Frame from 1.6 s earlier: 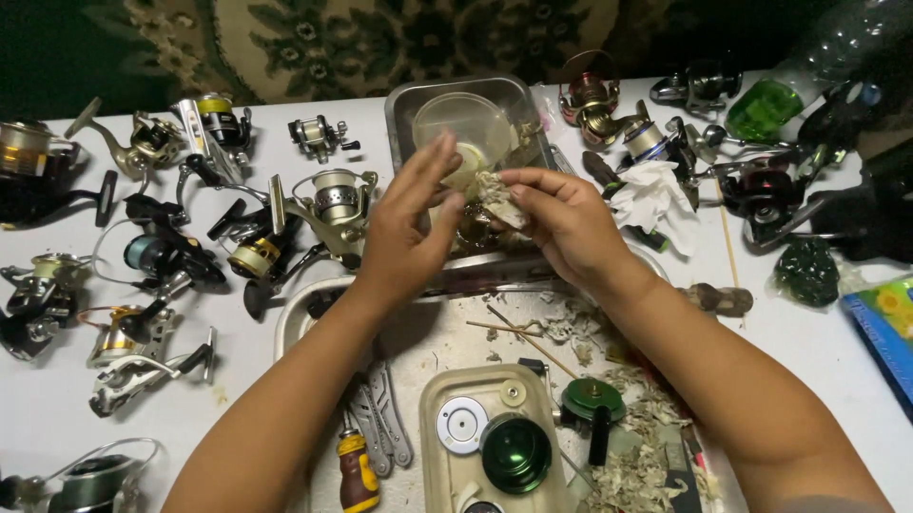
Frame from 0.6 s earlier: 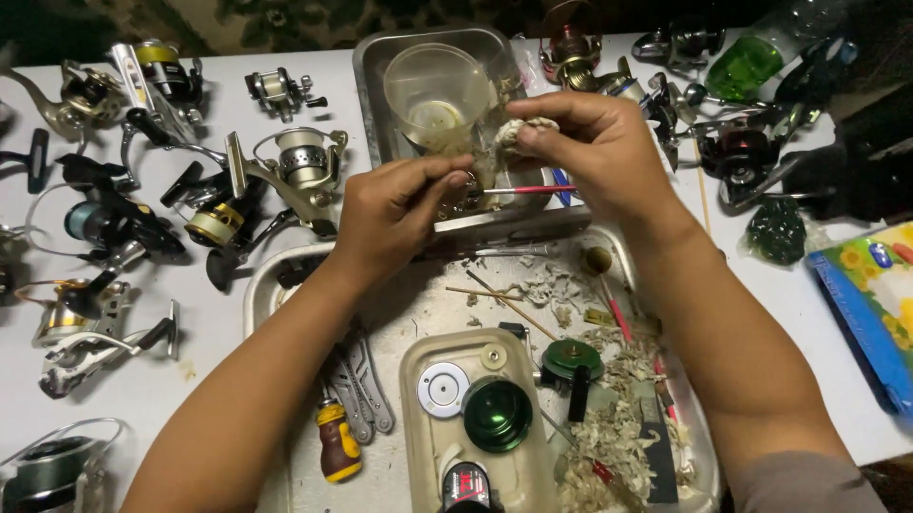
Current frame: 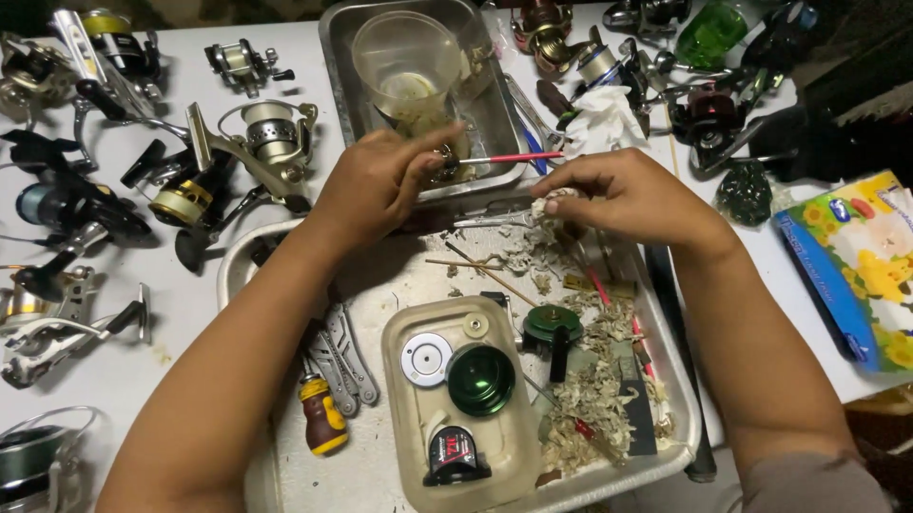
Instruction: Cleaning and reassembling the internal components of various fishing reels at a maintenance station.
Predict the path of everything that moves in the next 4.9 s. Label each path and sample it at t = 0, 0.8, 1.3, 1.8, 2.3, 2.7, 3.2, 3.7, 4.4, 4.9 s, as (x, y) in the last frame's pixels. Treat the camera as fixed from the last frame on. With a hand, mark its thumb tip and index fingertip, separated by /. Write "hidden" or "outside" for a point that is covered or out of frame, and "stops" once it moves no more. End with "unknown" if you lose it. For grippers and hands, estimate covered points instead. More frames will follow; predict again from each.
crumpled dirty tissue wad: (551, 208) (476, 241) stops
green and black reel body: (551, 332) (551, 332) (555, 319) (594, 221) (544, 172) (517, 163) (496, 140) (502, 173) stops
left hand: (434, 163)/(458, 130) (426, 197)/(480, 124) (474, 225)/(511, 202) (515, 256)/(535, 203) (505, 219)/(504, 179) (487, 198)/(486, 174) (460, 161)/(466, 180) (450, 175)/(463, 196) (463, 193)/(445, 166) (476, 186)/(471, 170)
right hand: (549, 210)/(531, 192) (557, 262)/(547, 241) (562, 352)/(561, 341) (603, 255)/(608, 241) (552, 192)/(555, 190) (577, 119)/(560, 99) (545, 147)/(544, 87) (519, 219)/(527, 114) (510, 229)/(516, 132) (505, 231)/(520, 136)

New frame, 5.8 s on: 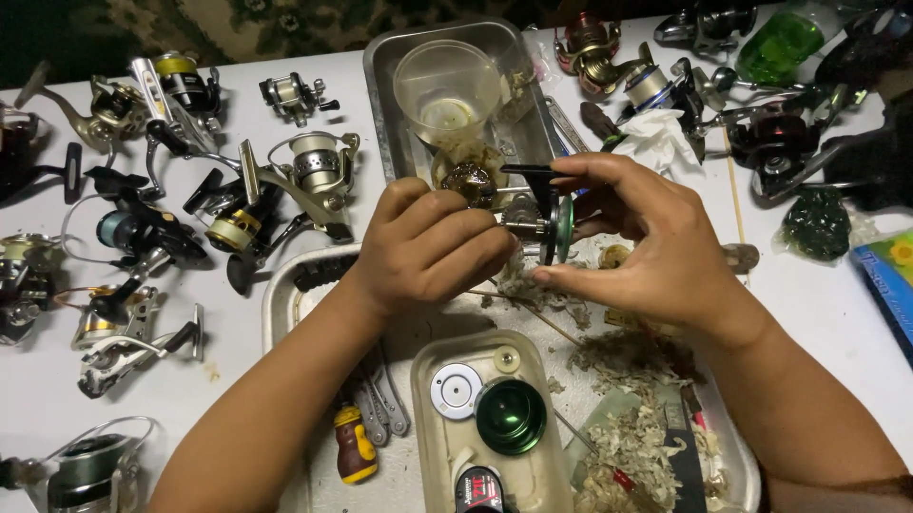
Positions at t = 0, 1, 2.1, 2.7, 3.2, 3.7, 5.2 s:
green and black reel body: (542, 221) (531, 222) (483, 179) (523, 217) (535, 227) (504, 188) (464, 158)
long dark-tipped wooden stick: (549, 322) (549, 322) (529, 324) (712, 175) (606, 168) (651, 162) hidden
short wooden stick: hidden hidden hidden hidden hidden (501, 312) (481, 300)
left hand: (515, 239)/(500, 234) (518, 243)/(518, 189) (487, 208)/(463, 146) (514, 241)/(516, 192) (528, 250)/(531, 197) (498, 210)/(495, 167) (458, 179)/(456, 133)
right hand: (536, 284)/(552, 169) (536, 282)/(536, 169) (558, 344)/(581, 340) (609, 215)/(634, 198) (584, 202)/(611, 132) (643, 215)/(686, 85) (491, 307)/(510, 303)

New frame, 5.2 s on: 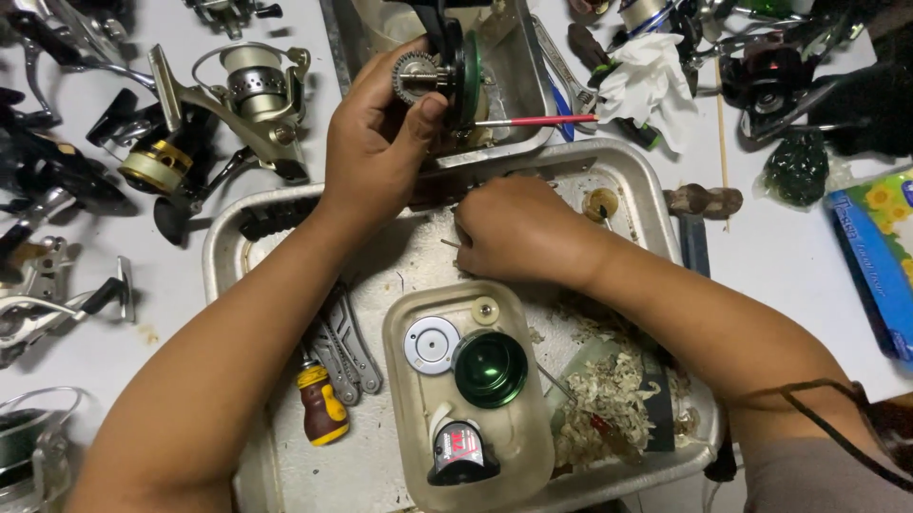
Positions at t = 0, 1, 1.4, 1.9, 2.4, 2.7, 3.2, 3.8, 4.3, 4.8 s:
green and black reel body: (442, 74) (464, 91) (509, 143) (515, 151) (517, 157) (518, 156) (520, 158) (518, 159) (479, 104) (478, 108)
short wooden stick: (458, 247) (560, 155) (583, 103) (565, 120) (559, 122) (559, 131) (563, 127) (558, 125) (656, 42) (628, 63)
left hand: (436, 98)/(432, 43) (461, 120)/(446, 64) (497, 172)/(502, 115) (500, 177)/(505, 124) (503, 181)/(513, 123) (508, 182)/(515, 124) (511, 183)/(519, 127) (508, 183)/(517, 127) (470, 127)/(470, 79) (473, 135)/(468, 79)
right hand: (468, 254)/(488, 250) (560, 165)/(540, 144) (583, 116)/(607, 93) (547, 136)/(569, 110) (548, 136)/(571, 114) (548, 143)/(569, 127) (551, 138)/(577, 123) (551, 136)/(567, 122) (653, 54)/(673, 20) (611, 80)/(628, 42)

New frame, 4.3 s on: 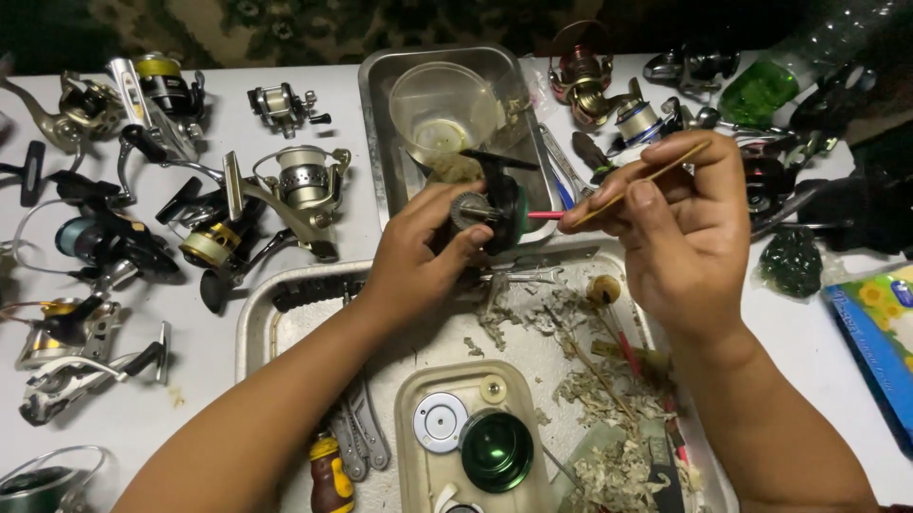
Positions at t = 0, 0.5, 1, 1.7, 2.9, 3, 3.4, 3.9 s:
green and black reel body: (494, 209) (493, 212) (508, 226) (525, 256) stops
short wooden stick: (639, 182) (619, 191) (621, 199) (576, 253) (565, 253) stops
left hand: (485, 230)/(486, 186) (488, 236)/(485, 187) (497, 252)/(496, 202) (512, 281)/(520, 229) (511, 282)/(523, 233) stops
right hand: (638, 187)/(654, 164) (605, 202)/(619, 172) (599, 217)/(606, 207) (551, 258)/(559, 247) (556, 254)/(563, 249) stops

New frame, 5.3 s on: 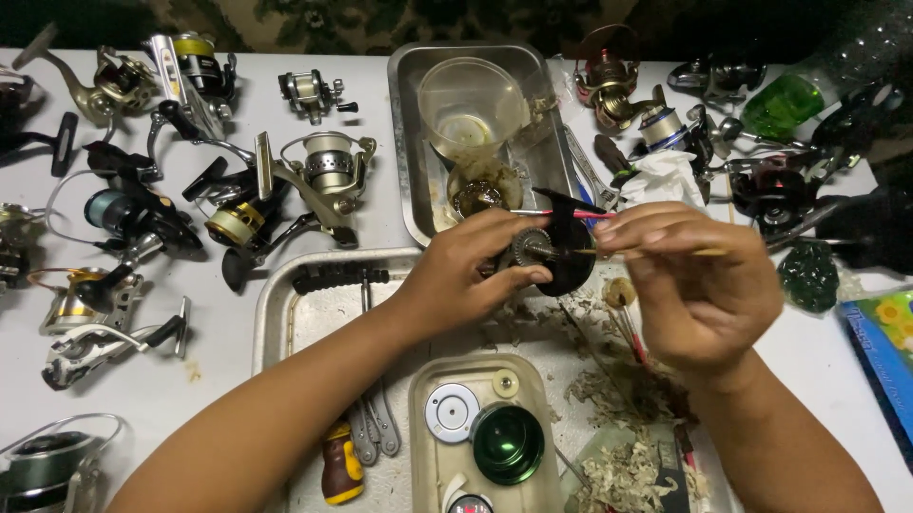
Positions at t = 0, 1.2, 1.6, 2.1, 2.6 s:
green and black reel body: (558, 251) (560, 240) (564, 255) (566, 230) (594, 195)
short wooden stick: (635, 252) (529, 331) stops
left hand: (535, 272)/(546, 221) (520, 233)/(558, 225) (525, 246)/(572, 245) (517, 256)/(532, 203) (501, 257)/(514, 232)
right hand: (632, 249)/(651, 245) (583, 241)/(576, 195) (587, 227)/(582, 199) (595, 228)/(584, 205) (640, 196)/(632, 173)

